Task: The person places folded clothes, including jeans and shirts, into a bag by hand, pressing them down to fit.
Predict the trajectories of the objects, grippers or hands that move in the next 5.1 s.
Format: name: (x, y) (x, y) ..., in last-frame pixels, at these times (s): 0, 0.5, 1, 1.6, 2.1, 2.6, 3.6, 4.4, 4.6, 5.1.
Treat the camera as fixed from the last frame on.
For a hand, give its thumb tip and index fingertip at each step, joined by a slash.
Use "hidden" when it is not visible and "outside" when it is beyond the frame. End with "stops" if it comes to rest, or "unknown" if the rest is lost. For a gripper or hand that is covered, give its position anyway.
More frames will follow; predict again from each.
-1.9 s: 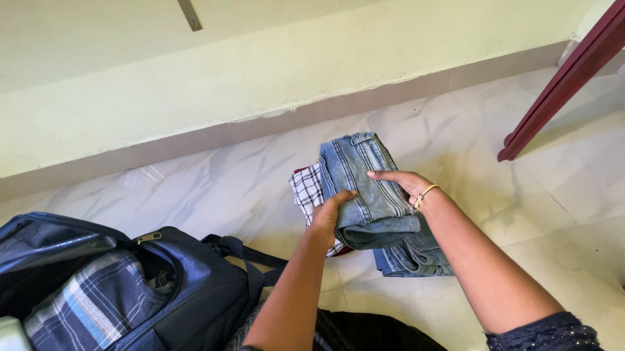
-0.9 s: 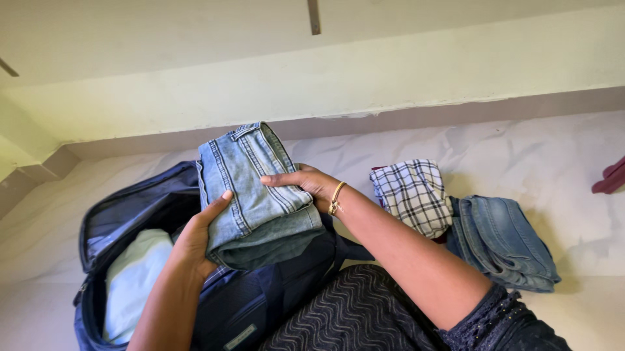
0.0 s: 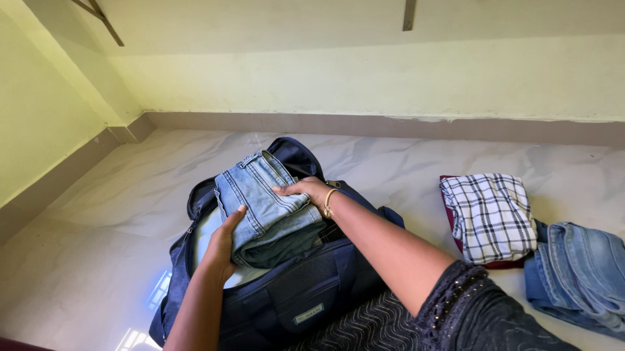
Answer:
folded light blue jeans: (267, 208) (273, 213) (269, 228) (260, 231) (239, 238) (233, 246) stops
navy duffel bag: (273, 268) (277, 267) (287, 249) (294, 240) (285, 225) (281, 230) stops
left hand: (241, 208)/(251, 214) (217, 196)/(209, 195) (233, 174)/(232, 174) (221, 181)/(232, 175) (216, 167)/(222, 166) (226, 188)/(229, 180) (238, 210)/(239, 205) stops
right hand: (277, 191)/(276, 194) (284, 199)/(288, 193) (285, 222)/(284, 203) (269, 219)/(276, 204) (248, 230)/(269, 216) (241, 222)/(244, 186) (245, 237)/(247, 202) stops

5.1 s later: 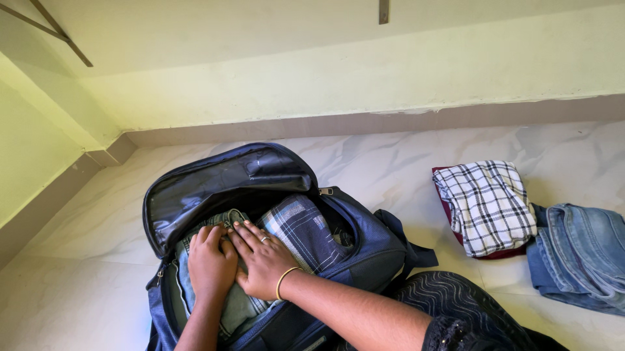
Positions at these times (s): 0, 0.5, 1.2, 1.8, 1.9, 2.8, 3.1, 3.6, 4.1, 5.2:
folded light blue jeans: (227, 278) (227, 278) (229, 276) (227, 272) (227, 271) (209, 263) stops
white checked shirt: (485, 207) (485, 207) (485, 207) (485, 207) (485, 207) (485, 207) (485, 207) (474, 214) (479, 221) (365, 195)
left hand: (225, 239)/(224, 228) (223, 239)/(223, 228) (226, 240)/(226, 229) (226, 240)/(226, 227) (226, 240)/(226, 226) (395, 188)/(394, 173) (425, 210)/(405, 200) (467, 232)/(437, 229) (464, 218)/(453, 230) (344, 178)/(331, 174)
right hand: (236, 270)/(235, 228) (235, 271)/(234, 229) (236, 272)/(236, 229) (238, 268)/(237, 228) (241, 259)/(238, 226) (449, 188)/(445, 182) (499, 194)/(506, 176) (468, 220)/(512, 191) (483, 208)/(494, 212) (377, 159)/(370, 152)

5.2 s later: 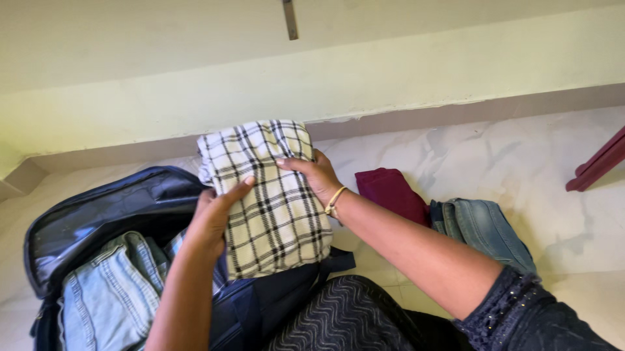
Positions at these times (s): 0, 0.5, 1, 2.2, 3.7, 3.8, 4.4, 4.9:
white checked shirt: (268, 198) (201, 235) (206, 250) (143, 222) (192, 243) (193, 241) (199, 241) (205, 239)
navy duffel bag: (171, 273) (171, 273) (171, 273) (171, 273) (202, 264) (200, 264) (190, 252) (179, 261)
left hand: (249, 184)/(244, 180) (162, 244)/(168, 258) (200, 187)/(175, 186) (103, 251)/(136, 216) (157, 209)/(162, 201) (162, 216)/(170, 204) (157, 186)/(151, 185) (149, 206)/(146, 203)
right hand: (281, 163)/(280, 157) (212, 221)/(220, 193) (211, 228)/(209, 219) (173, 203)/(170, 216) (173, 262)/(166, 226) (175, 263)/(167, 226) (188, 271)/(171, 241) (171, 259)/(170, 221)

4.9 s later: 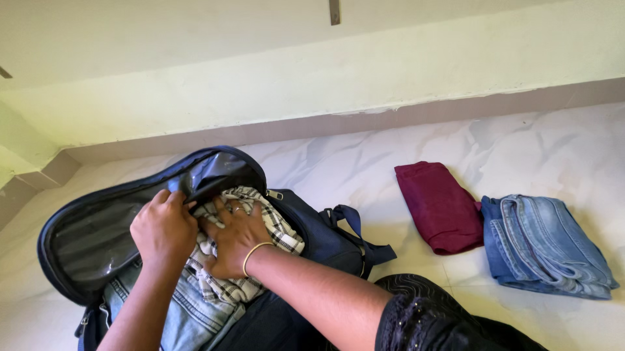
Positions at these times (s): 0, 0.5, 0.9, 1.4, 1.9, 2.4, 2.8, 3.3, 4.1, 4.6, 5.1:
white checked shirt: (244, 244) (250, 252) (242, 250) (244, 249) (244, 248) (244, 246) (237, 252) (257, 236) stops
folded maroon shirt: (438, 207) (438, 207) (438, 207) (438, 207) (438, 207) (438, 207) (438, 207) (438, 207) (433, 210) (423, 222) (425, 197)
left hand: (184, 207)/(181, 204) (209, 215)/(205, 207) (238, 219)/(231, 203) (239, 216)/(235, 202) (241, 217)/(235, 202) (213, 209)/(220, 201) (218, 201)/(220, 202) (397, 179)/(392, 185) (424, 230)/(402, 236) (421, 234)/(415, 233) (408, 200)/(408, 196)
right hand: (209, 264)/(205, 223) (208, 263)/(217, 214) (218, 260)/(224, 211) (220, 258)/(220, 213) (221, 258)/(219, 213) (225, 257)/(228, 218) (228, 247)/(223, 214) (427, 188)/(424, 183) (433, 232)/(452, 195) (431, 239)/(439, 203) (448, 183)/(423, 194)

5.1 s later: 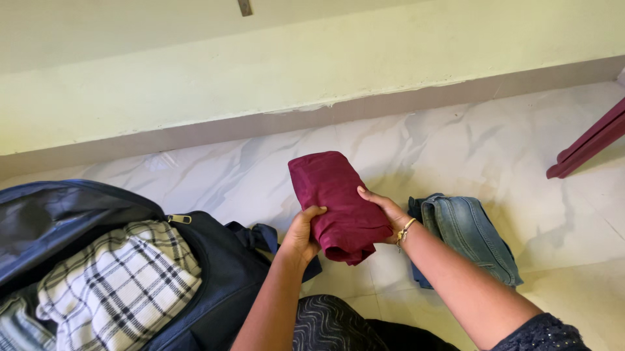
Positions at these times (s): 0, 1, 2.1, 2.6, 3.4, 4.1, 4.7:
folded maroon shirt: (338, 205) (33, 316) outside (67, 337) (82, 347) (88, 327) (55, 340)
navy duffel bag: (127, 278) (127, 278) (166, 290) (161, 287) (141, 296) stops
left hand: (324, 207)/(330, 201) outside outside outside (26, 299)/(36, 277) (32, 284)/(23, 280) (76, 286)/(43, 276)
right hand: (361, 188)/(344, 197) (37, 304)/(81, 250) outside outside/(3, 296) (16, 341)/(28, 282) (73, 313)/(58, 301) (111, 271)/(104, 256)

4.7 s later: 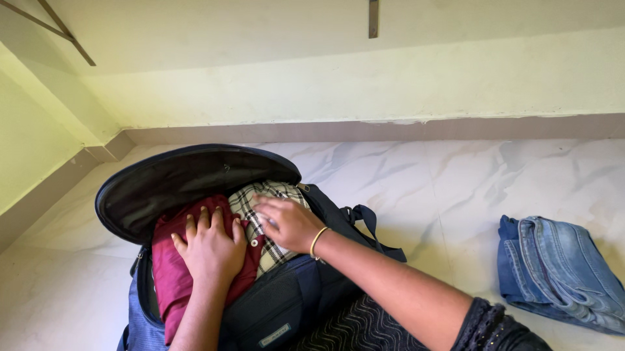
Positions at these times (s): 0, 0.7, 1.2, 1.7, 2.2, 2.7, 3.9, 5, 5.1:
folded maroon shirt: (200, 263) (184, 249) stops
folded darker blue jeans: (561, 271) (561, 271) (557, 282) (558, 287) (526, 299) (494, 241) (235, 213) (254, 228) (253, 228)
left hand: (236, 222)/(214, 211) (439, 205)/(427, 186) (523, 275)/(469, 272) (523, 280)/(491, 291) (512, 285)/(491, 287) (479, 233)/(467, 231) (194, 199)/(199, 210) (215, 194)/(198, 183) (216, 194)/(199, 183)
right hand: (262, 216)/(256, 205) (517, 195)/(534, 180) (562, 261)/(554, 278) (556, 269)/(550, 285) (526, 280)/(516, 296) (501, 220)/(488, 230) (239, 173)/(247, 184) (219, 193)/(213, 172) (219, 193)/(213, 172)

